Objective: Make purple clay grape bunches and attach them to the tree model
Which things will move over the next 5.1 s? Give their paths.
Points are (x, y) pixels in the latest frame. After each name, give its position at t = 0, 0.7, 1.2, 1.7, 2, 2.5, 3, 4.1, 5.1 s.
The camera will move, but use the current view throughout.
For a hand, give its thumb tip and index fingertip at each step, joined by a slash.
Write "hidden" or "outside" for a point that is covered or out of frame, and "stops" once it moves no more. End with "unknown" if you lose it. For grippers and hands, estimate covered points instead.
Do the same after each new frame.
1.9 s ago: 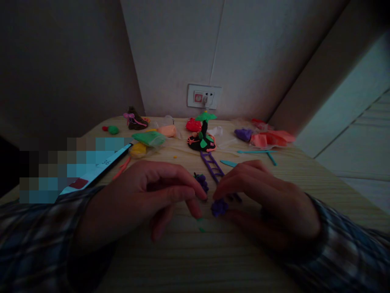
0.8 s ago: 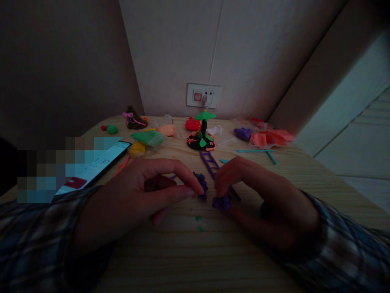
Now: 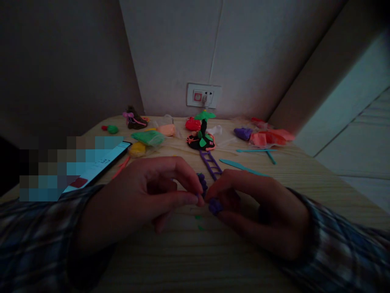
purple clay grape bunch: (214, 207) (215, 210) (216, 210) (215, 210) (215, 210) (215, 210) (210, 212) (210, 216) (210, 212)
left hand: (203, 202)/(199, 198) (197, 201)/(189, 200) (198, 196)/(191, 197) (199, 202)/(193, 198) (202, 200)/(198, 204) (205, 202)/(196, 206) (204, 208)/(200, 208) (203, 207)/(205, 214) (212, 229)/(203, 197)
right hand: (221, 206)/(206, 208) (224, 206)/(206, 211) (223, 207)/(207, 212) (223, 208)/(207, 212) (224, 207)/(206, 211) (225, 207)/(207, 212) (219, 210)/(200, 213) (219, 212)/(199, 216) (200, 215)/(204, 212)

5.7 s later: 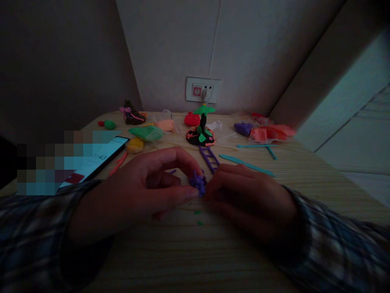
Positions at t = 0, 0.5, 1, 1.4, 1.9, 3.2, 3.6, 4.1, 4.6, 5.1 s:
purple clay grape bunch: (199, 184) (197, 176) (198, 184) (199, 190) (202, 200) (204, 203) (203, 201) (200, 188) (199, 184) (200, 187)
small green clay leaf: (197, 212) (205, 200) (212, 189) (217, 181) hidden hidden (215, 193) (205, 181) (205, 175) (207, 178)
left hand: (199, 193)/(202, 186) (199, 183)/(200, 180) unknown
right hand: (216, 195)/(207, 205) (200, 202)/(196, 213) (209, 194)/(203, 207) (210, 184)/(221, 184) (210, 188)/(211, 193) (209, 184)/(209, 198) (219, 184)/(213, 193) (215, 186)/(206, 203) (201, 208)/(196, 221) (200, 211)/(202, 226)

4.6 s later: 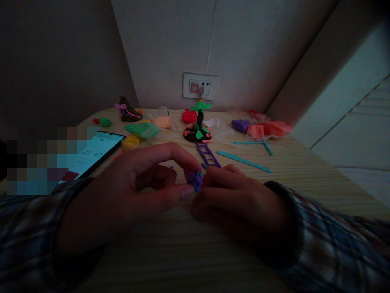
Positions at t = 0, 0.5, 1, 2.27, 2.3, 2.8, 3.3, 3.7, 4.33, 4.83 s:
purple clay grape bunch: (196, 181) (197, 184) (197, 184) (205, 207) (205, 207) (204, 207) (204, 207) (203, 209) (204, 217) (203, 217)
small green clay leaf: (202, 172) (203, 175) (203, 175) hidden hidden hidden hidden hidden (211, 216) (210, 215)
left hand: (198, 189)/(202, 182) (194, 192)/(199, 189) (198, 190)/(199, 186) (205, 212)/(201, 215) (206, 212)/(202, 215) (208, 212)/(203, 216) (203, 212)/(199, 217) (202, 215)/(202, 220) (200, 221)/(210, 223) (198, 219)/(211, 221)
right hand: (198, 205)/(193, 218) (197, 208)/(199, 222) (205, 198)/(205, 212) (205, 197)/(216, 204) (204, 198)/(215, 204) (202, 201)/(214, 206) (203, 200)/(212, 209) (207, 196)/(214, 206) (211, 195)/(215, 207) (211, 196)/(215, 204)

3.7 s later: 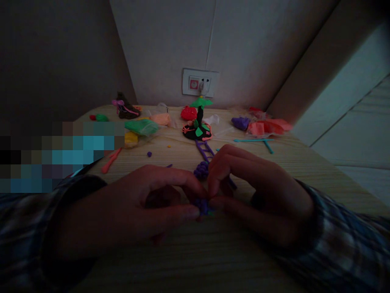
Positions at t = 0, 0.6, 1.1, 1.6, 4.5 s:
purple clay grape bunch: (203, 207) (204, 216) (203, 215) stops
left hand: (201, 213)/(202, 218) (199, 219)/(210, 222) (197, 217)/(210, 219) (200, 214)/(212, 219) (197, 212)/(206, 217)
right hand: (206, 194)/(213, 205) (210, 193)/(215, 206) (210, 194)/(215, 202) (213, 197)/(211, 211) (210, 202)/(213, 223)

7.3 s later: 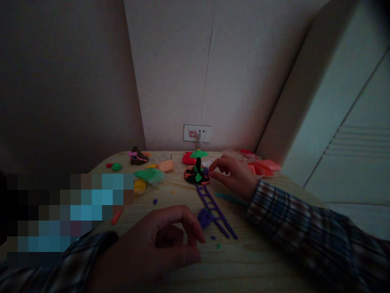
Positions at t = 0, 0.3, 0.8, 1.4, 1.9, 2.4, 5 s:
purple clay grape bunch: (205, 218) (205, 218) (205, 218) (205, 218) (205, 218) (209, 205) hidden
left hand: (207, 255)/(191, 247) (207, 260)/(191, 252) (208, 258)/(192, 251) (198, 256)/(183, 249) (184, 250)/(185, 250) (183, 228)/(188, 217) unknown
right hand: (205, 172)/(209, 171) (204, 172)/(206, 166) (203, 174)/(204, 168) (208, 177)/(208, 170) (216, 199)/(207, 200) (209, 211)/(201, 197) (224, 227)/(208, 235)

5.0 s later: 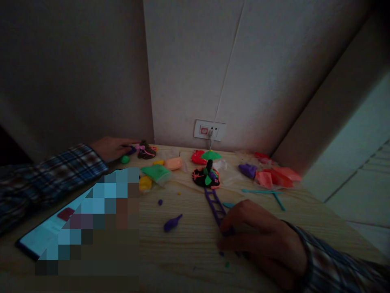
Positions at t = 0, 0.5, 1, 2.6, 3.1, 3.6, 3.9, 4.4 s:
right hand: (234, 246)/(214, 249) (223, 256)/(225, 267) (229, 236)/(232, 254) (263, 210)/(258, 220) (270, 209)/(265, 219) (265, 210)/(264, 227) (261, 210)/(259, 217) (258, 212)/(256, 222)

